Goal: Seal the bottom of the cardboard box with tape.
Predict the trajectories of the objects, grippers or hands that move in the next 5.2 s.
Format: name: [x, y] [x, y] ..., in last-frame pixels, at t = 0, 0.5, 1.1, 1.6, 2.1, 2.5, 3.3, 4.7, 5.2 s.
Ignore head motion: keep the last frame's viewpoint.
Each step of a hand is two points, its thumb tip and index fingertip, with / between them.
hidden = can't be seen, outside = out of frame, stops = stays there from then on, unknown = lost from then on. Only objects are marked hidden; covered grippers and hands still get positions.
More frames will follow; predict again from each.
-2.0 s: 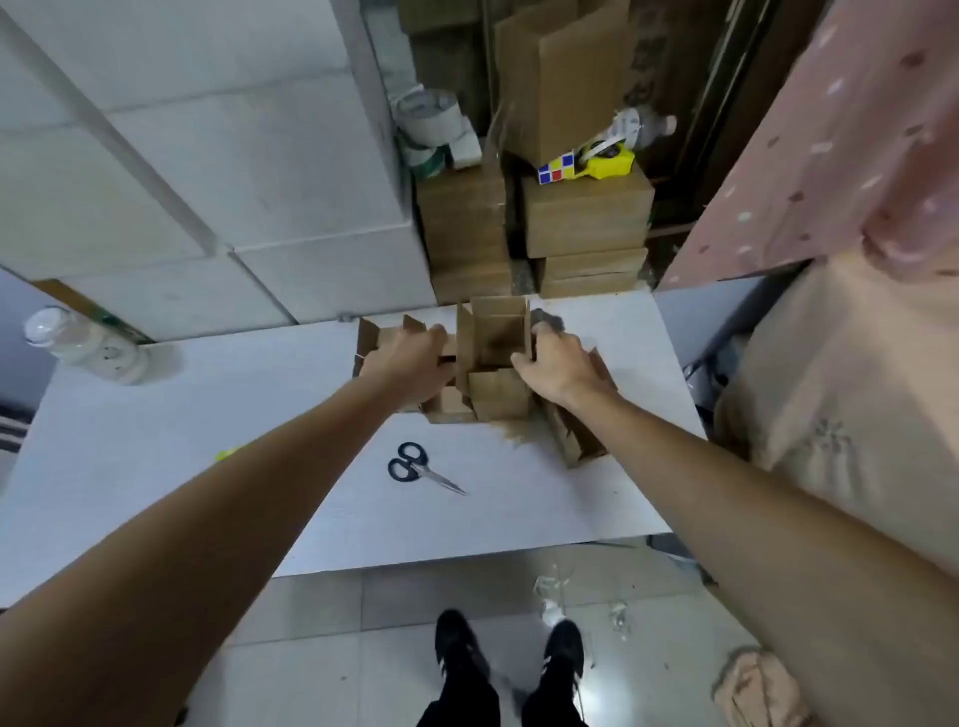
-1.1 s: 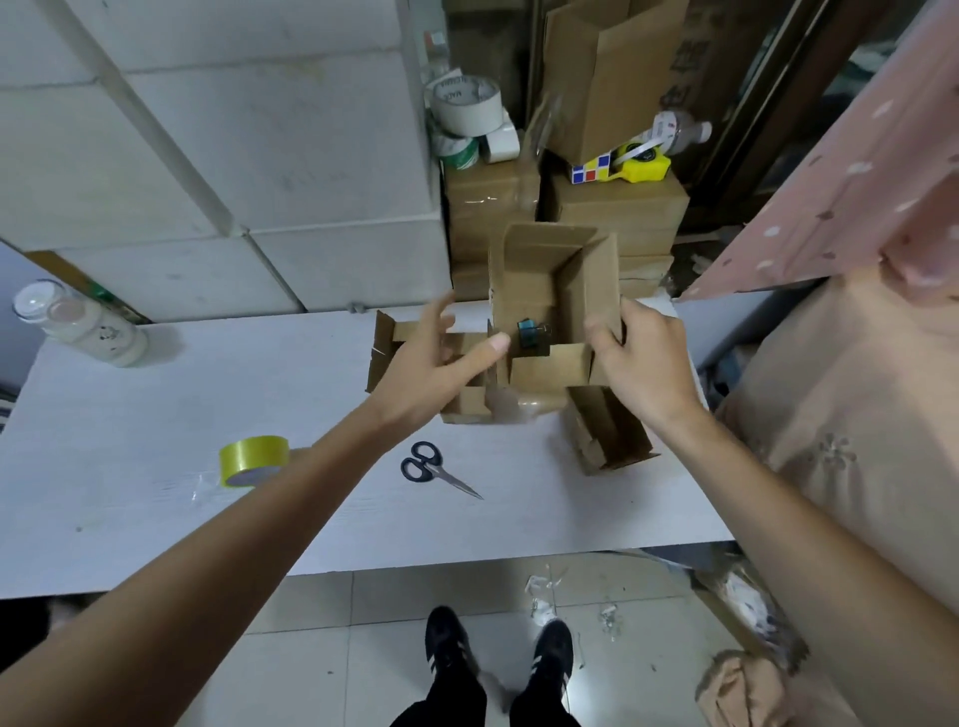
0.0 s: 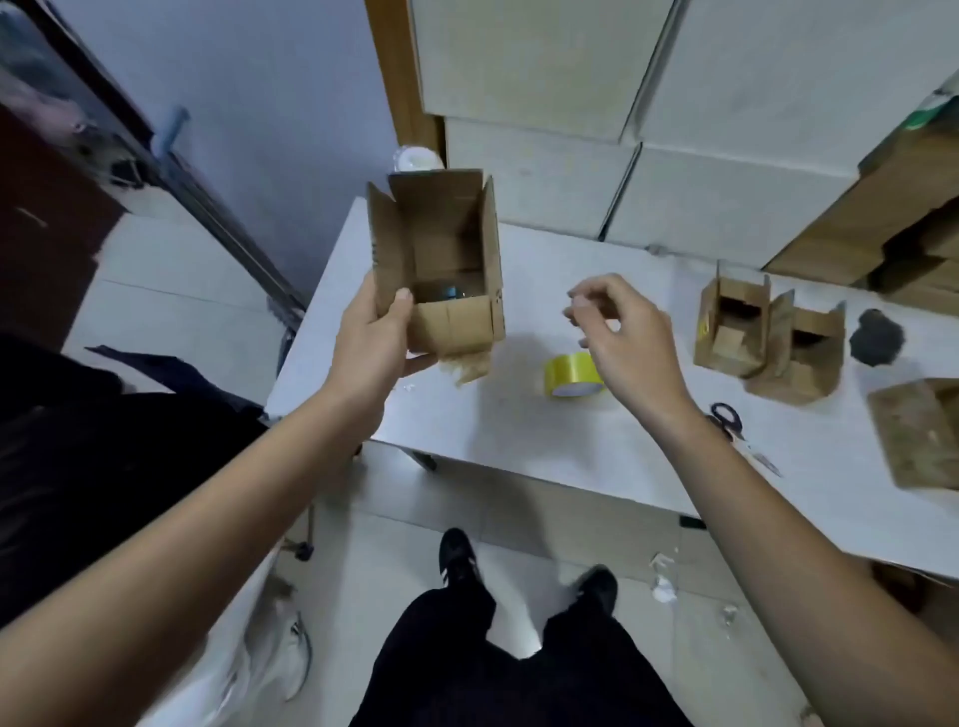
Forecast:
open cardboard box with blue clips inside: [437, 270] [458, 327] [485, 329] [477, 320] [477, 320] [477, 320] [477, 320] [513, 332] [517, 338]
yellow tape roll: [574, 375] [559, 376] [635, 283] [609, 321] [593, 468] [601, 392] [590, 371] [553, 400] [553, 413]
left hand: [398, 289]/[412, 260] [426, 337]/[436, 318] [462, 287]/[457, 272] [511, 318]/[535, 324] [490, 438]/[491, 447] [489, 361]/[489, 372] [499, 342]/[494, 348] [499, 326]/[506, 329] [499, 346]/[508, 353]
right hand: [581, 301]/[572, 305] [548, 393]/[560, 369] [602, 318]/[623, 285] [619, 363]/[621, 314] [559, 469]/[623, 483] [571, 383]/[597, 372] [522, 351]/[541, 358] [531, 346]/[533, 360] [525, 371]/[528, 382]

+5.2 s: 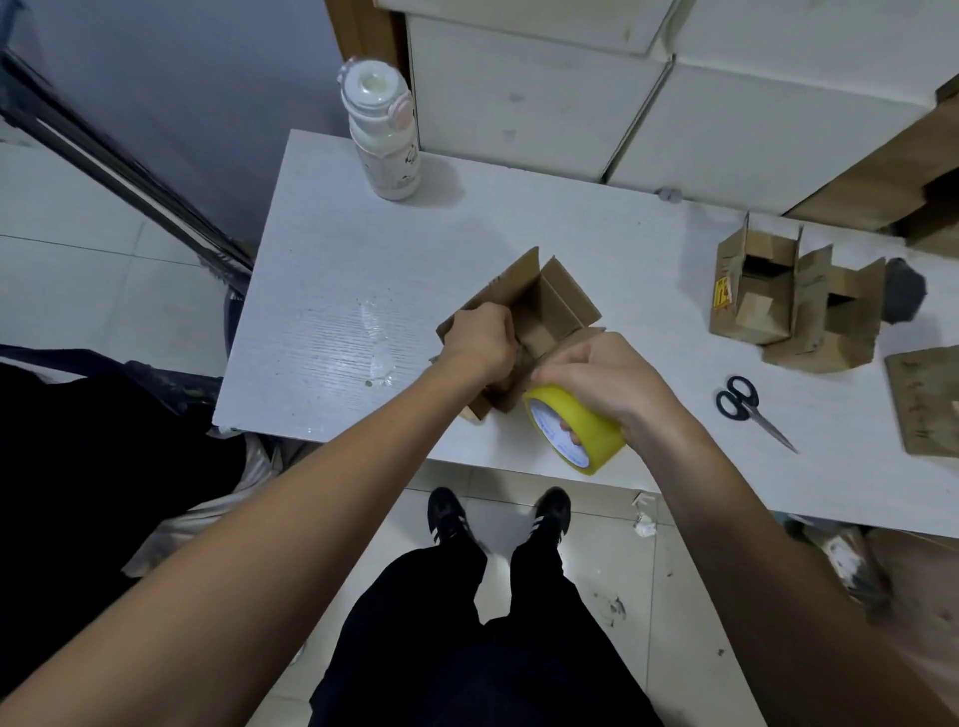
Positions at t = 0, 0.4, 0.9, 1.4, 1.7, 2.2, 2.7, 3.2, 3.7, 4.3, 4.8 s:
open cardboard box with blue clips inside: [520, 327] [521, 328] [534, 331] [530, 327] [527, 324] [526, 320] [519, 320] [526, 332] [535, 334] [541, 331] [536, 350]
yellow tape roll: [574, 429] [578, 452] [611, 442] [626, 446] [629, 450] [670, 469] [619, 465] [600, 459] [588, 465] [617, 467] [644, 443]
left hand: [499, 338]/[508, 343] [512, 348]/[526, 355] [523, 332]/[528, 336] [522, 334]/[530, 333] [510, 316]/[522, 319] [505, 306]/[521, 315] [504, 337]/[514, 337] [521, 368]/[526, 357] [562, 389]/[528, 391] [554, 366]/[519, 371] [537, 336]/[507, 367]
right hand: [538, 378]/[542, 391] [542, 404]/[543, 405] [581, 397]/[564, 385] [584, 387]/[591, 411] [580, 380]/[593, 416] [621, 393]/[625, 423] [571, 410]/[572, 400] [573, 425]/[551, 410] [558, 420]/[541, 420] [557, 415]/[568, 407] [575, 387]/[603, 411]

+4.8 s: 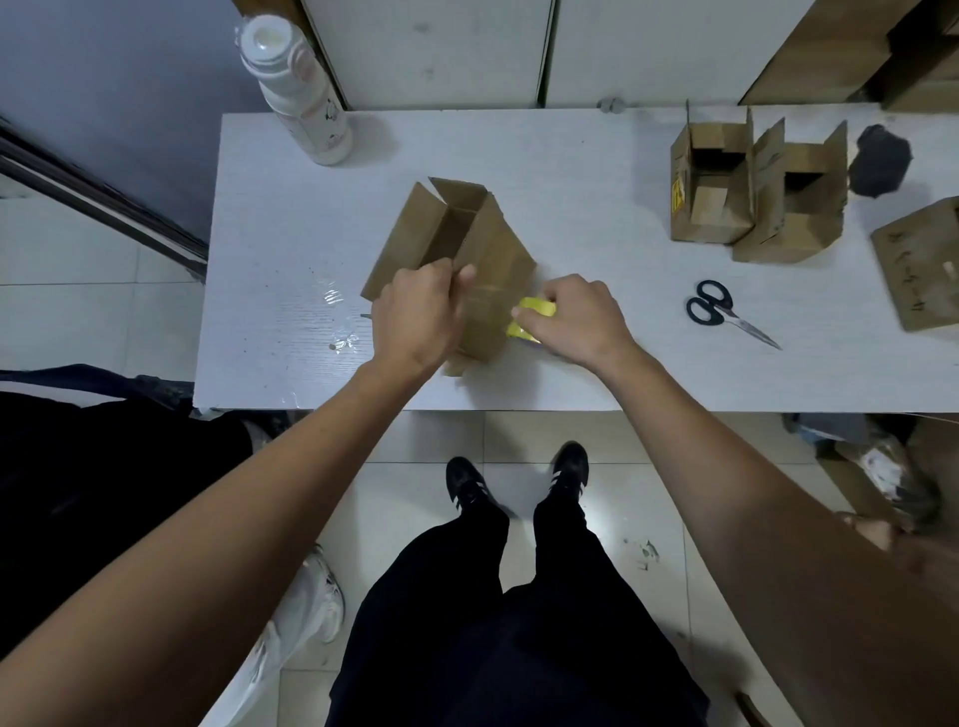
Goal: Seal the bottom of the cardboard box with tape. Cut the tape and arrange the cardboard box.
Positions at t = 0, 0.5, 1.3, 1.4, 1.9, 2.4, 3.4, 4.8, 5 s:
open cardboard box with blue clips inside: [457, 270] [480, 267] [496, 247] [506, 247] [491, 239] [516, 239] [516, 239] [485, 215] [489, 220]
yellow tape roll: [533, 319] [555, 304] [583, 311] [594, 306] [627, 317] stops
black-handled scissors: [728, 313] [728, 313] [728, 313] [728, 313] [702, 320] [717, 345] [601, 444] [547, 380] [590, 360]
left hand: [464, 260]/[441, 297] [507, 290]/[488, 300] [509, 299]/[515, 296] [525, 297]/[522, 300] [488, 293]/[502, 298] [570, 294]/[564, 288] [550, 379]/[558, 373] [480, 271]/[485, 282] [492, 274]/[486, 291]
right hand: [519, 308]/[548, 327] [526, 296]/[567, 299] [557, 297]/[589, 319] [558, 292]/[591, 319] [706, 343]/[721, 317] [710, 350]/[737, 334] [592, 472]/[599, 456] [538, 405]/[513, 373] [592, 388]/[547, 348]

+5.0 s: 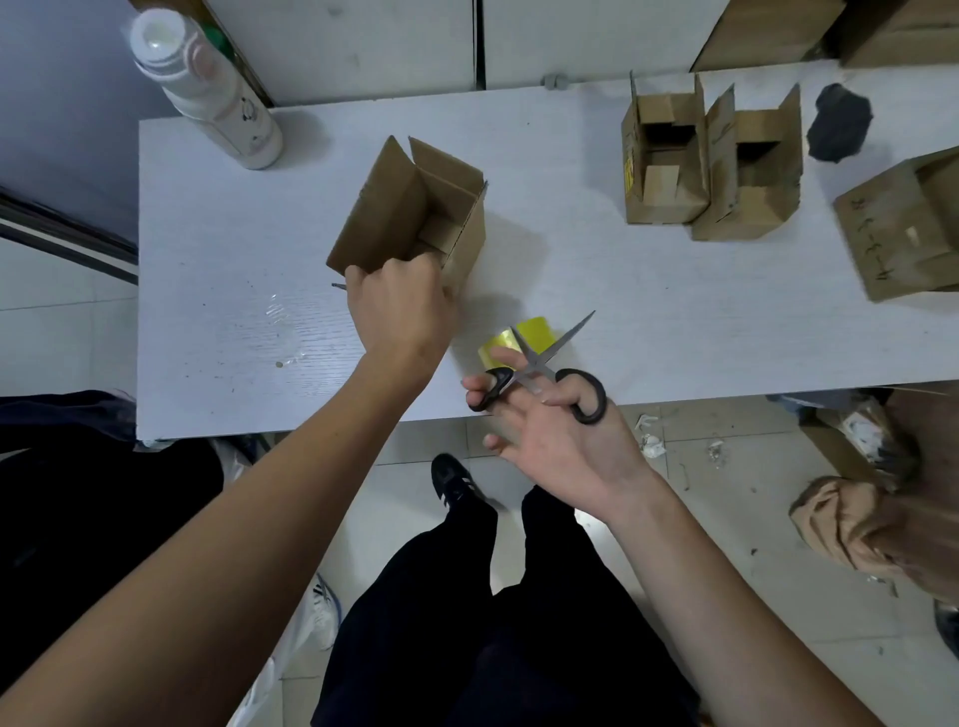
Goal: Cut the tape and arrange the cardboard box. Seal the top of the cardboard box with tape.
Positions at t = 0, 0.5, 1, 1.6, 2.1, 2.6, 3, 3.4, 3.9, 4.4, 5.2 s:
yellow tape roll: [515, 343] [515, 343] [568, 329] [536, 325] [523, 289] [523, 289] [523, 289] [523, 289] [523, 289] [514, 323] [498, 312]
black-handled scissors: [535, 367] [558, 339] [632, 274] [709, 245] [583, 429] [532, 543] [603, 441] [652, 347] [653, 329] [647, 334] [647, 334]
left hand: [432, 278]/[426, 298] [470, 345]/[465, 319] [574, 371]/[563, 367] [517, 352]/[502, 324] [570, 309]/[562, 316] [500, 405]/[500, 418] [349, 496]/[353, 495] [351, 537]/[347, 557] [354, 512]/[363, 511] [353, 527]/[347, 499] [361, 524]/[359, 526]
right hand: [533, 401]/[490, 356] [557, 372]/[534, 295] [613, 361]/[600, 214] [715, 300]/[690, 132] [664, 372]/[592, 237] [601, 508]/[548, 403] [612, 472]/[604, 421] [644, 361]/[677, 377] [639, 350]/[669, 343] [536, 298]/[537, 264] [562, 300]/[555, 275]

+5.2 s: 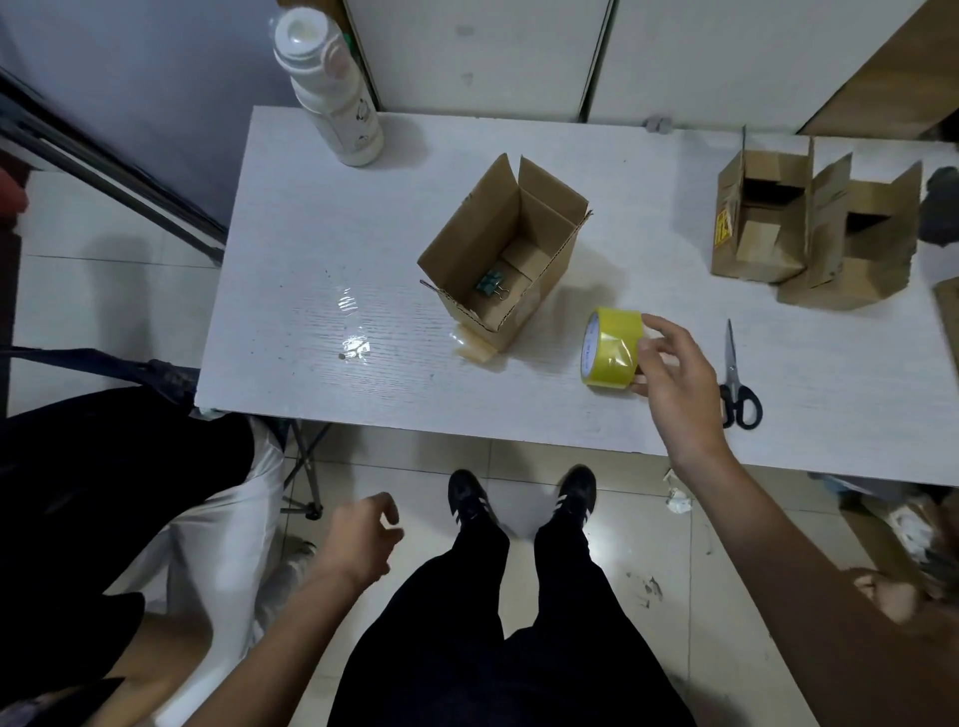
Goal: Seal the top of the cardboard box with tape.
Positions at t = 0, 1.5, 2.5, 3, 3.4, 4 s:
yellow tape roll: [613, 348] hidden [755, 460] hidden hidden [459, 221]
left hand: [394, 530]/[392, 532] [625, 262]/[622, 270] [537, 342]/[561, 324] [492, 283]/[499, 262] [441, 278]/[433, 288] [454, 203]/[453, 199]
right hand: [644, 341]/[640, 315] [652, 339]/[704, 198] [603, 423]/[609, 424] [555, 340]/[586, 383] [502, 297]/[535, 313] [483, 207]/[498, 221]

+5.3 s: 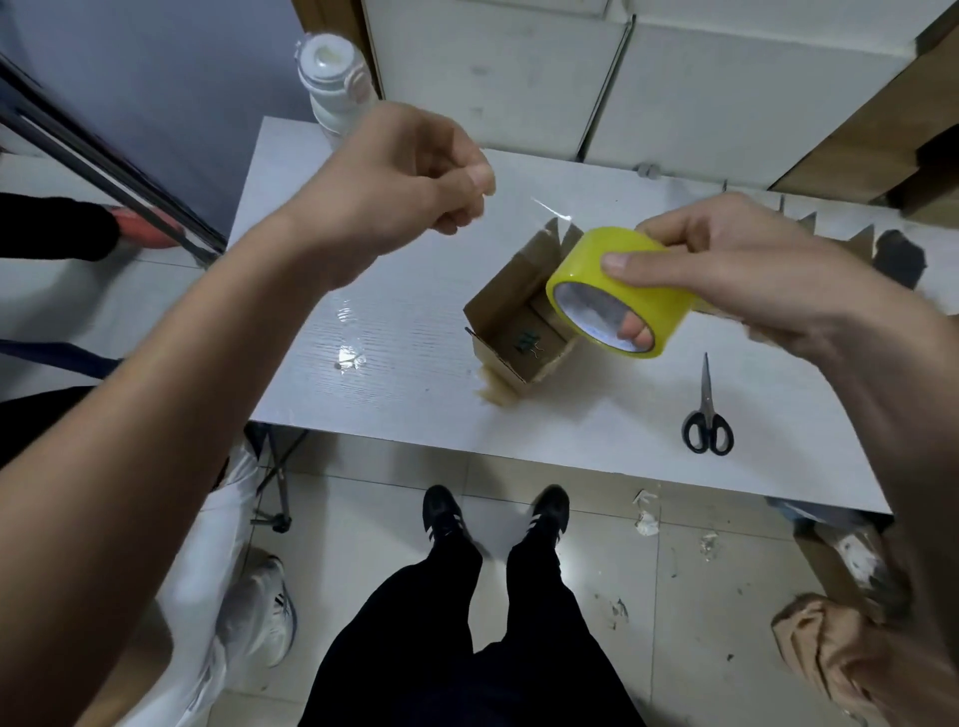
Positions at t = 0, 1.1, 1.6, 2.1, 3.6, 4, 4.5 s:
open cardboard box with blue clips inside: [524, 312] [524, 312] [549, 331] [552, 341] [521, 322] [511, 302] [519, 302]
yellow tape roll: [619, 292] [607, 331] [613, 358] [608, 363] [592, 326] [592, 345] [576, 324]
left hand: [474, 175]/[478, 191] [489, 266]/[488, 269] [536, 287]/[533, 297] [530, 250]/[513, 245] [508, 282]/[480, 281] [459, 259]/[457, 281] [474, 266]/[457, 279]
right hand: [598, 261]/[614, 298] [552, 286]/[556, 313] [568, 320]/[569, 328] [570, 319]/[569, 336] [548, 296]/[583, 292] [539, 311]/[578, 314] [556, 290]/[577, 288]

